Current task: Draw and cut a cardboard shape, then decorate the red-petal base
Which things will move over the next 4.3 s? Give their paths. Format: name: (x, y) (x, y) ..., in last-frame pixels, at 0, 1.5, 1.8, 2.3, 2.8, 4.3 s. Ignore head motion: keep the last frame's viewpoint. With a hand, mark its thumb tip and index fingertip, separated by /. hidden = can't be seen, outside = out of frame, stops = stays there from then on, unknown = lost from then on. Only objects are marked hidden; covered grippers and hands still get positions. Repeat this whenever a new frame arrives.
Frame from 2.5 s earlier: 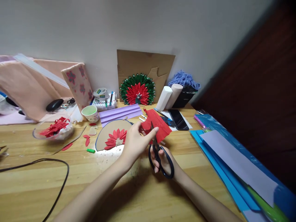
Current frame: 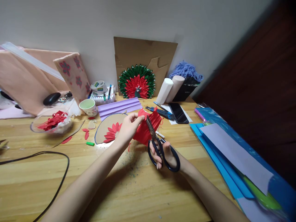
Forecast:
black-handled scissors: (156, 141) (156, 140) (156, 140) (168, 126) (172, 128) (153, 141)
red crepe paper sheet: (146, 126) (146, 131) (145, 132) (151, 135) (154, 136) (146, 132)
left hand: (147, 116)/(143, 121) (146, 122)/(147, 125) (145, 123)/(144, 126) (153, 136)/(149, 134) (160, 131)/(156, 132) (151, 119)/(146, 123)
right hand: (167, 143)/(153, 153) (163, 144)/(152, 152) (160, 144)/(152, 151) (158, 130)/(156, 133) (160, 128)/(160, 132) (155, 142)/(149, 151)

